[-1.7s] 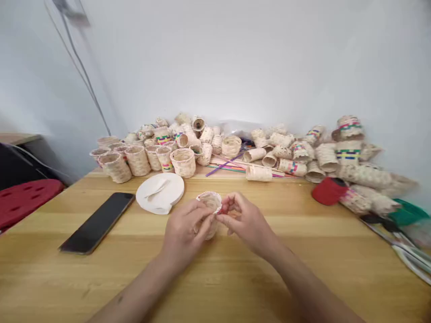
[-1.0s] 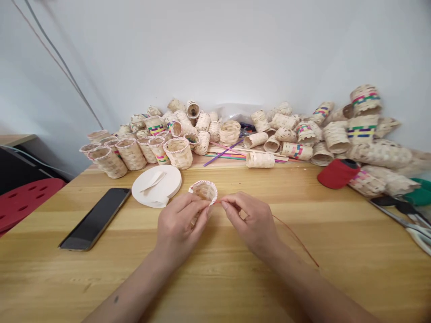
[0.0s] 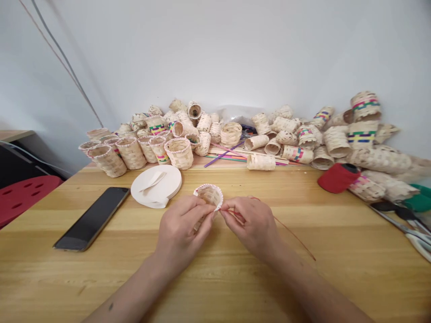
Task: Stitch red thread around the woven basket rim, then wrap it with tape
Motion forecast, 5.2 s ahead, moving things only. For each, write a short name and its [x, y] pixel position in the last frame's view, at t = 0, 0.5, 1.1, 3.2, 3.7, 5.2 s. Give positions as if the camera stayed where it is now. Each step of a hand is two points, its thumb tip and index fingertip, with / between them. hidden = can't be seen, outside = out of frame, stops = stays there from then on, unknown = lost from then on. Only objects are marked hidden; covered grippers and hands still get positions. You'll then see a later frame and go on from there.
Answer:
small woven basket: [208, 199] [201, 199] [192, 195] [201, 204] [207, 205] [206, 210]
red thread with needle: [286, 228] [227, 196] [224, 194] [265, 210] [287, 188] [250, 200]
left hand: [213, 213]/[217, 213] [203, 203]/[207, 203] [193, 195]/[198, 196] [201, 202]/[207, 202] [206, 209]/[215, 200] [209, 209]/[210, 203]
right hand: [224, 210]/[222, 212] [233, 200]/[238, 206] [242, 194]/[237, 202] [290, 183]/[289, 171] [217, 211]/[220, 207] [277, 188]/[278, 187]

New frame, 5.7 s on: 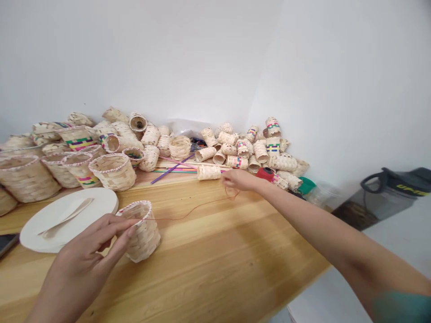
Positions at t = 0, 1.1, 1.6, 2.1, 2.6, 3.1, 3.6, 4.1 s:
small woven basket: [140, 232] hidden hidden [132, 235] [138, 228] [139, 226] [135, 216] [142, 217]
red thread with needle: [209, 203] [215, 194] [233, 189] [221, 195] [209, 201] [209, 198] stops
right hand: [222, 184]/[225, 185] [297, 148]/[296, 150] [384, 111]/[396, 96] [208, 211]/[203, 211] [155, 227]/[144, 229] [155, 227]/[143, 227] [159, 230]/[149, 237] [157, 230]/[157, 241]

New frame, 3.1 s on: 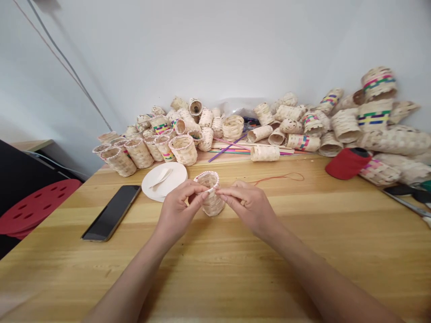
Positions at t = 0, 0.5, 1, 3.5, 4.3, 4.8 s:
small woven basket: [210, 193] [206, 184] [211, 186] [192, 177] [181, 173] [205, 195]
red thread with needle: [276, 178] [275, 178] [272, 176] [242, 194] [240, 186] [295, 210]
left hand: [208, 193]/[211, 195] [210, 196]/[214, 195] [215, 203]/[220, 201] [196, 192]/[201, 189] [186, 188]/[191, 183] [206, 196]/[213, 196]
right hand: [222, 196]/[213, 195] [225, 200]/[217, 203] [224, 199]/[224, 209] [278, 194]/[275, 184] [216, 208]/[223, 220] [345, 181]/[335, 180]

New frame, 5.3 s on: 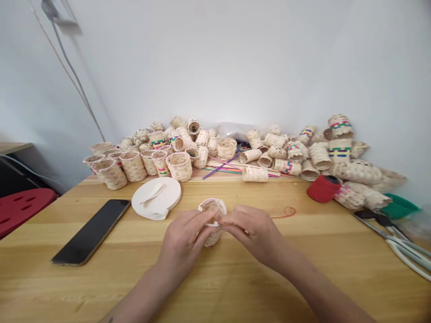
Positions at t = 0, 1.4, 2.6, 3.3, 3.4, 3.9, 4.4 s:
small woven basket: [212, 220] [218, 207] [221, 236] [221, 235] [222, 234] [224, 227] [224, 224]
red thread with needle: [284, 214] [299, 214] [266, 201] [266, 198] stops
left hand: [215, 225]/[219, 213] [218, 217]/[206, 184] [215, 222]/[217, 233] [213, 226]/[222, 240] [213, 229]/[224, 240] [219, 231]/[226, 230] [224, 235]/[233, 231]
right hand: [224, 224]/[219, 227] [246, 213]/[238, 202] [237, 228]/[231, 233] [235, 233]/[230, 238] [236, 231]/[230, 237] [237, 232]/[230, 235] [232, 232]/[230, 235]

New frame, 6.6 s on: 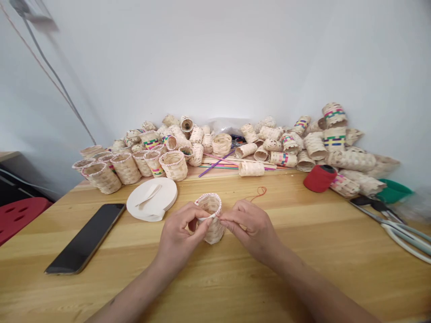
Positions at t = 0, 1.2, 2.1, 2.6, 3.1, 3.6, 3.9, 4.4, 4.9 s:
small woven basket: [211, 218] [203, 201] [199, 197] [202, 208] [168, 185] [191, 203] [190, 204] [194, 201] [195, 199]
red thread with needle: [256, 196] [256, 195] [260, 195] [211, 228] [230, 225] [243, 223] [211, 208] [231, 193] [236, 204]
left hand: [210, 218]/[211, 222] [208, 219]/[210, 222] [213, 222]/[218, 222] [211, 224]/[213, 227] [177, 192]/[180, 198] [195, 207]/[198, 212] [194, 206]/[199, 209] [198, 210]/[201, 213] [199, 210]/[202, 212]
right hand: [224, 219]/[220, 222] [221, 222]/[227, 216] [220, 205]/[213, 207] [215, 158]/[210, 170] unknown

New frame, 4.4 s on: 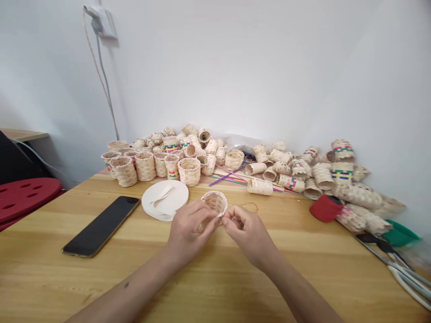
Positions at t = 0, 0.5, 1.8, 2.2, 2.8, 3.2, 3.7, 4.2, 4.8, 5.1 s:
small woven basket: [213, 206] [214, 204] [202, 205] [203, 207] [227, 231] [227, 231] [230, 229] stops
red thread with needle: [248, 205] [251, 217] hidden hidden [265, 232] [302, 231] stops
left hand: [217, 216]/[219, 219] [218, 215]/[219, 218] [206, 204]/[207, 208] [204, 205]/[207, 209] [225, 229]/[233, 216] [227, 232]/[232, 230] [231, 237]/[236, 238] [232, 235]/[237, 233] [227, 228]/[234, 224] [228, 228]/[233, 226]
right hand: [225, 221]/[228, 228] [253, 251]/[250, 245] unknown

